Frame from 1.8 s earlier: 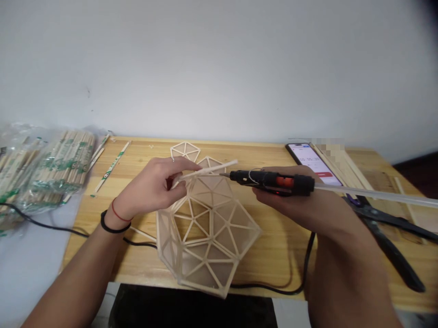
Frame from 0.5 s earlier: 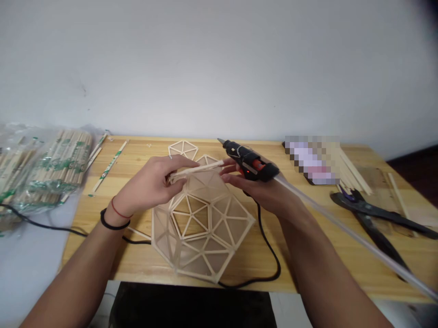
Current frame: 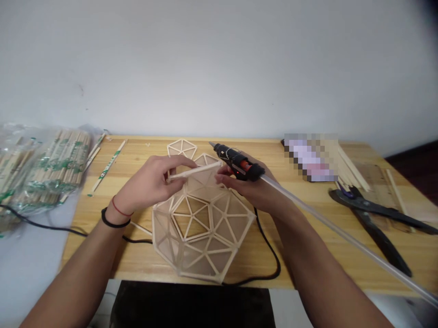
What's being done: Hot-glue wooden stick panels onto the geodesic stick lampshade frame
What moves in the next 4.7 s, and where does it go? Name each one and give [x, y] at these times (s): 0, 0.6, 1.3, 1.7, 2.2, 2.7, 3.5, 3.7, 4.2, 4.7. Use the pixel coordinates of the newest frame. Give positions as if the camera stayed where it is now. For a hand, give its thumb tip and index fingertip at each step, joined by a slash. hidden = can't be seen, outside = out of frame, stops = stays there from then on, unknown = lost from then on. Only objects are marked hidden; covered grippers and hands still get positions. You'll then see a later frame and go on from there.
geodesic wooden stick lampshade frame: [201, 224] [191, 230] [191, 236] [183, 236] [183, 232] [182, 232] [181, 229] [179, 228] [175, 230] [179, 225]
black hot glue gun: [237, 161] [247, 160] [253, 160] [256, 164] [261, 174] [261, 174] [260, 175] [258, 173] [237, 169] [233, 170]
left hand: [181, 178]/[198, 169] [185, 178]/[195, 176] [192, 174]/[184, 182] [193, 177]/[185, 184] [183, 182]/[189, 176] [183, 184]/[190, 177] [184, 187]/[187, 181] [182, 183]/[183, 180] [184, 181]/[191, 159] [185, 169]/[200, 165]
right hand: [215, 176]/[222, 171] [230, 173]/[228, 171] [235, 171]/[234, 171] [237, 178]/[241, 181] [244, 192]/[240, 187] [246, 194]/[237, 187] [244, 194]/[234, 185] [243, 194]/[233, 186] [226, 185]/[231, 187] [224, 184]/[228, 184]

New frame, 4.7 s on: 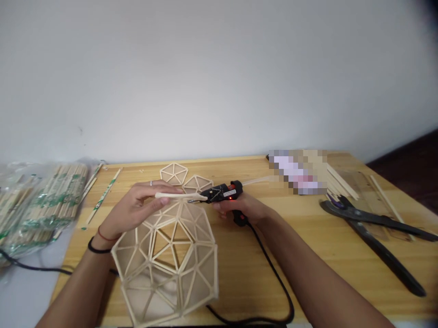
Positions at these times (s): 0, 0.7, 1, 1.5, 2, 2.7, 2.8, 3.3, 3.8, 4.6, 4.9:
geodesic wooden stick lampshade frame: [168, 258] [167, 258] [167, 259] [167, 258] [168, 258] [166, 259] [167, 260] [169, 262] [181, 244] stops
black hot glue gun: [220, 193] [223, 192] [226, 193] [229, 194] [232, 194] [234, 195] [232, 195] [236, 180] [221, 186] stops
left hand: [172, 199]/[186, 193] [171, 199]/[185, 195] [172, 200]/[186, 195] [172, 200]/[186, 196] [171, 200]/[185, 196] [171, 202]/[184, 199] [171, 203]/[185, 199] [174, 209]/[189, 203] [168, 199]/[184, 192] stops
right hand: [213, 208]/[218, 207] [216, 207]/[228, 208] [222, 210]/[231, 209] [227, 212]/[240, 209] [231, 212]/[240, 210] [232, 213]/[241, 213] [230, 213]/[238, 213] [219, 196]/[219, 195] [199, 199]/[203, 187] stops

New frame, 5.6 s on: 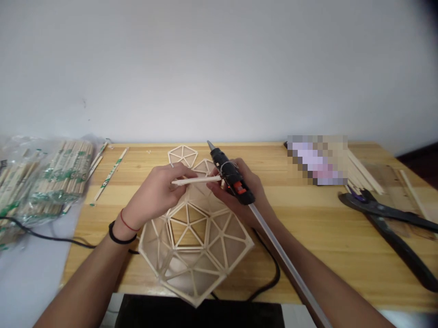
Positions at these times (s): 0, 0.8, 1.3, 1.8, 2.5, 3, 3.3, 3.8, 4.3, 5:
geodesic wooden stick lampshade frame: [194, 237] [196, 233] [200, 238] [204, 244] [209, 252] [210, 252] [209, 252] [210, 252] [209, 253] [202, 253]
black hot glue gun: [231, 175] [250, 180] [267, 184] [232, 192] [228, 195] [231, 197] [235, 197] [241, 196] [245, 195] [256, 192]
left hand: [185, 183]/[200, 180] [177, 184]/[194, 178] [174, 188]/[183, 192] unknown

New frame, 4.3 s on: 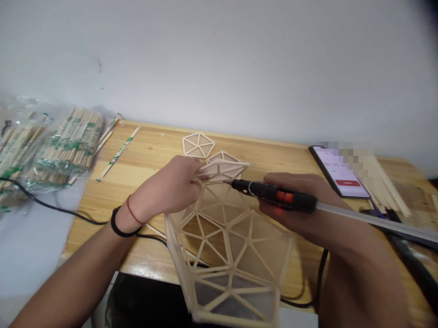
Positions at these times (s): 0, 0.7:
black hot glue gun: [273, 194] [288, 193]
right hand: [262, 202]/[278, 208] [268, 198]/[289, 206]

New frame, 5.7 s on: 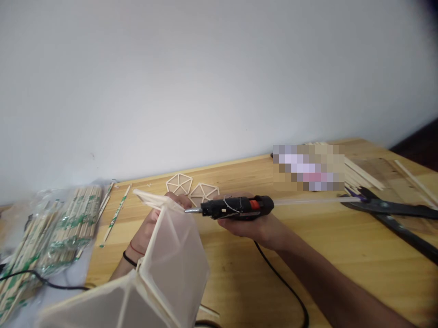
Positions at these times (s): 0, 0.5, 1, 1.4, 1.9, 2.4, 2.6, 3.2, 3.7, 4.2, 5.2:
geodesic wooden stick lampshade frame: hidden hidden [141, 283] [178, 262] [195, 249] [196, 250] [197, 252] [201, 270] [207, 279] stops
black hot glue gun: [235, 208] [241, 201] [236, 188] [243, 179] [223, 189] [225, 191] [225, 191] [232, 188] [217, 195] stops
right hand: [216, 222]/[220, 221] [223, 218]/[221, 213] [218, 197]/[222, 207] [223, 182]/[215, 188] [205, 200]/[209, 191] [206, 200]/[211, 192] [206, 199]/[211, 193] [236, 200]/[235, 191] [214, 215]/[210, 204] [202, 219]/[201, 215] [219, 189]/[215, 187]

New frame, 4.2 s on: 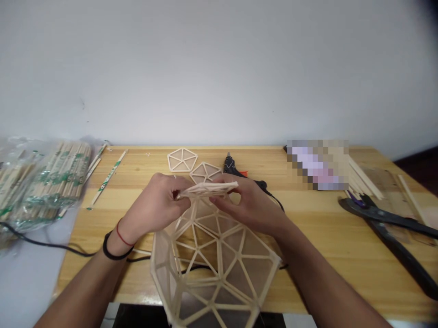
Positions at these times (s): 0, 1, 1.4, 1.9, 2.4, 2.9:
geodesic wooden stick lampshade frame: [211, 257] [210, 259] [217, 271] [217, 253] [219, 259] [219, 260]
left hand: [183, 198]/[182, 207] [185, 202]/[198, 203] [188, 209]/[204, 209] [183, 200]/[199, 199] [186, 198]/[201, 199] [185, 200]/[203, 199]
right hand: [210, 197]/[208, 193] [239, 168]/[231, 164] [211, 214]/[202, 195] [227, 189]/[233, 180] [215, 212]/[200, 197] [215, 211]/[200, 200]

